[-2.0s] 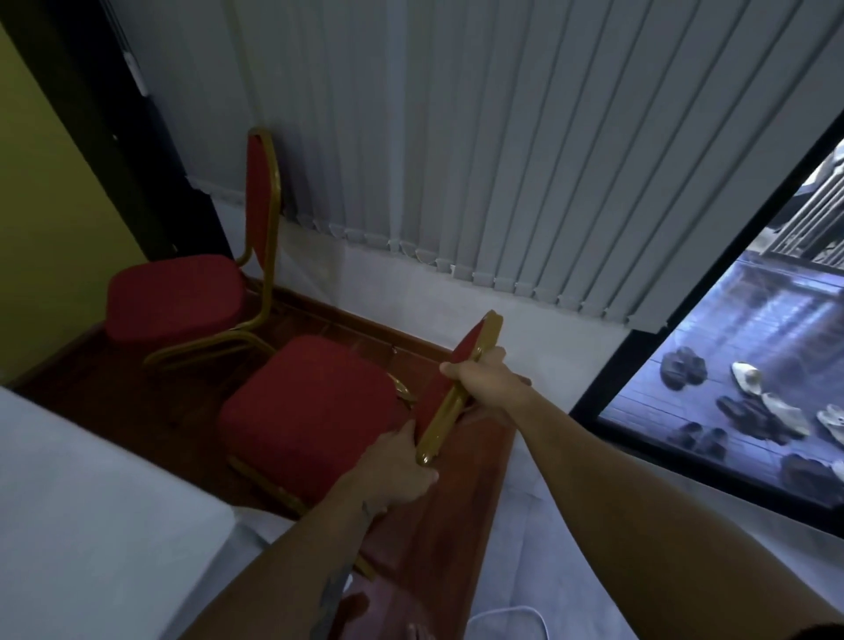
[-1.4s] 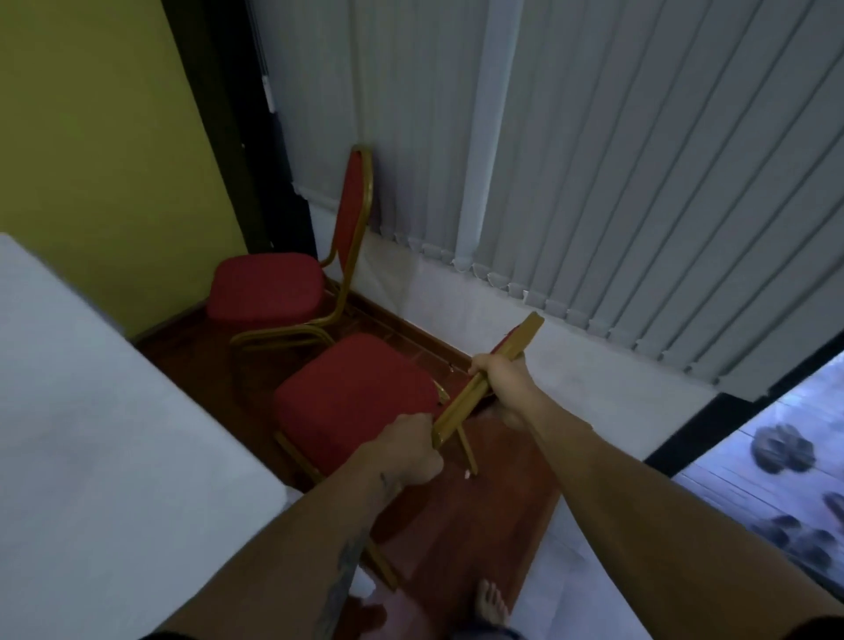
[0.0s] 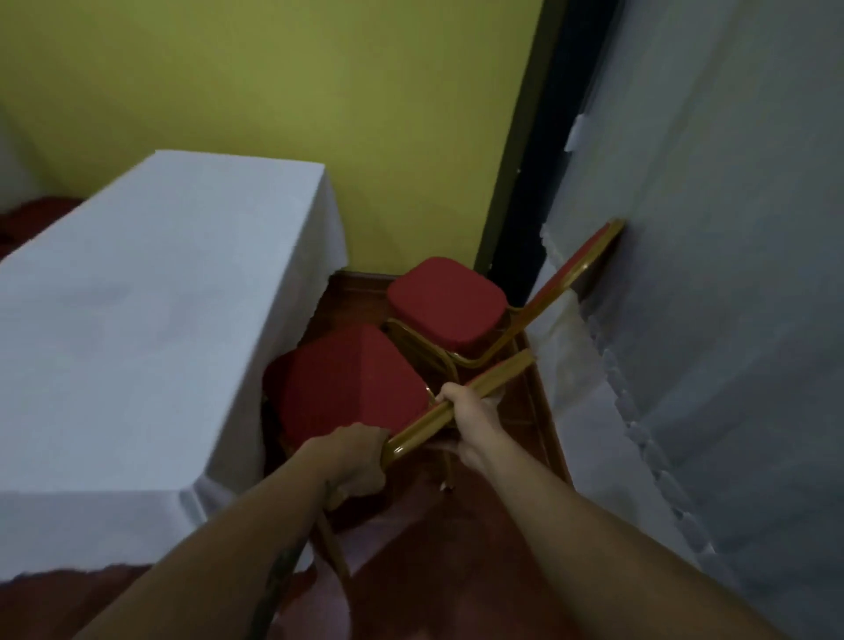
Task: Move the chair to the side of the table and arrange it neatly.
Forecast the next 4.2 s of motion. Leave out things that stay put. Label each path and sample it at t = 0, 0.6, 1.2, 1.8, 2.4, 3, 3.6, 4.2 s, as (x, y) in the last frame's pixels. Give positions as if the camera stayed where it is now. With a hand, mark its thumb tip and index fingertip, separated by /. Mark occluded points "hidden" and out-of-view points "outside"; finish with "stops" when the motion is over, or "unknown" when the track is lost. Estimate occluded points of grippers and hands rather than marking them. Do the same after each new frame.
red padded chair with gold frame: (376, 402) (369, 423) (368, 389) (349, 351) (354, 330) (373, 305) stops
red padded chair with gold frame: (475, 310) (475, 310) (475, 310) (475, 310) (475, 310) (461, 314) (477, 315) (451, 290)
left hand: (380, 477)/(392, 454) (465, 468)/(447, 444) (460, 393)/(442, 384) (421, 345)/(391, 328) (414, 309)/(395, 305) (564, 228)/(562, 232) (590, 272)/(574, 268) (538, 248)/(529, 247)
right hand: (438, 401)/(469, 383) (467, 383)/(462, 376) (451, 326)/(456, 327) (403, 285)/(392, 292) (419, 266)/(411, 261) (604, 214)/(607, 213) (600, 227)/(600, 223) (554, 204)/(555, 204)

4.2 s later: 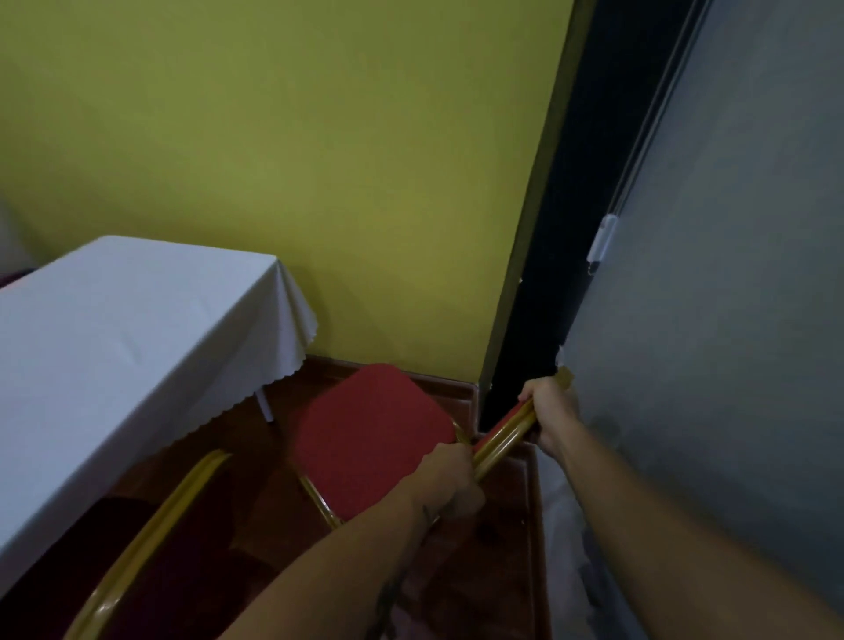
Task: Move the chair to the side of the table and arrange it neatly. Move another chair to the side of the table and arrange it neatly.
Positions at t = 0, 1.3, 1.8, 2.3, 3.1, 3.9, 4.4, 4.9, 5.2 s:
red padded chair with gold frame: (402, 449) (290, 400) (261, 398) (254, 392) (288, 360) stops
left hand: (473, 489)/(469, 470) (358, 376)/(347, 357) (308, 379)/(296, 353) (292, 374)/(288, 346) (29, 496)/(37, 467) unknown
right hand: (518, 401)/(529, 391) (362, 309)/(371, 303) (322, 298)/(339, 294) (316, 289)/(327, 277) (104, 396)/(90, 376) unknown

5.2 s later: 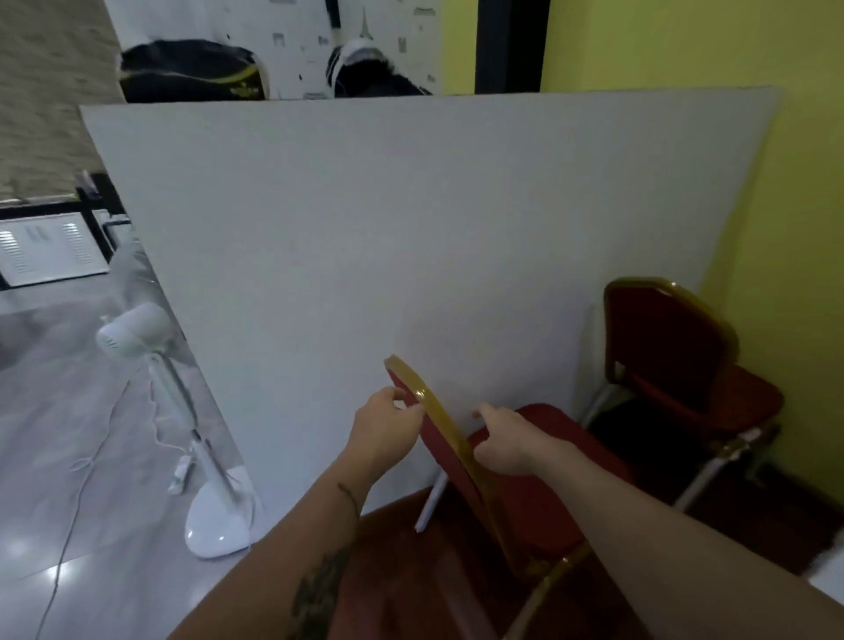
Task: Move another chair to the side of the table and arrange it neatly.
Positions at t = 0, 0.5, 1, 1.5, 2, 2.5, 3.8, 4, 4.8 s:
red padded chair with gold frame and white legs: (521, 495) (508, 433) (523, 443) (573, 488) (613, 489) (610, 514) (659, 566) (664, 555) (669, 519)
left hand: (418, 404)/(411, 396) (442, 386)/(428, 390) (447, 380)/(435, 372) (495, 376)/(495, 371) (531, 361)/(530, 330) (544, 358)/(561, 325) (618, 372)/(642, 345) (616, 367)/(637, 351) (638, 280)/(642, 289)
right hand: (480, 447)/(475, 409) (446, 443)/(455, 435) (448, 430)/(456, 430) (470, 423)/(495, 428) (504, 407)/(522, 416) (498, 392)/(517, 406) (554, 399)/(577, 420) (546, 393)/(575, 418) (668, 309)/(699, 309)

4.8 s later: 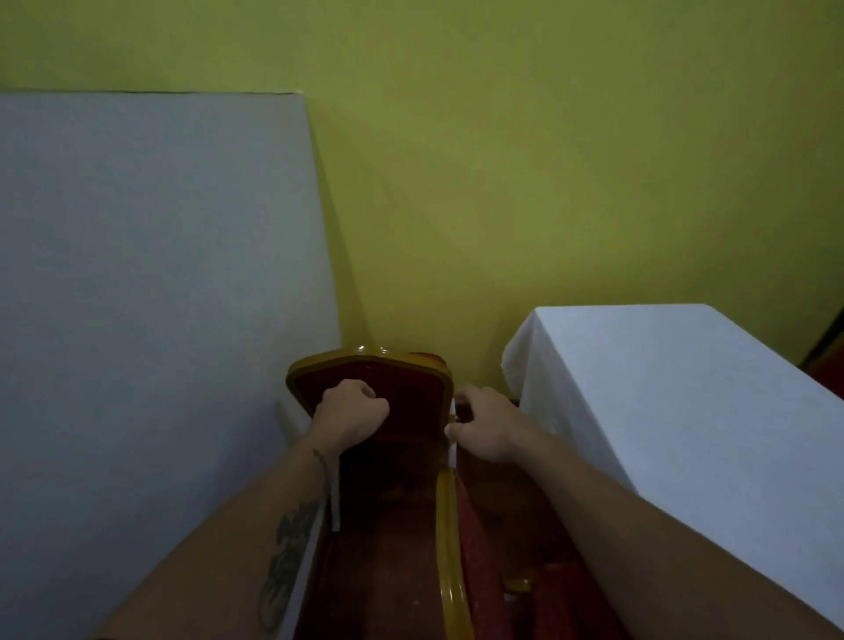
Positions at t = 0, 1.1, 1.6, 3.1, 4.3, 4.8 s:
red padded chair with gold frame and white legs: (389, 416) (390, 394) (405, 418) (464, 432) (507, 438) (509, 441)
left hand: (383, 407)/(380, 403) (332, 372)/(335, 374) (312, 369)/(313, 375) (394, 340)/(395, 345) (476, 373)/(458, 365) (468, 374)/(465, 369)
right hand: (443, 426)/(453, 394) (405, 387)/(409, 368) (393, 431)/(408, 419) (375, 398)/(402, 380) (426, 455)/(468, 449) (442, 462)/(456, 464)

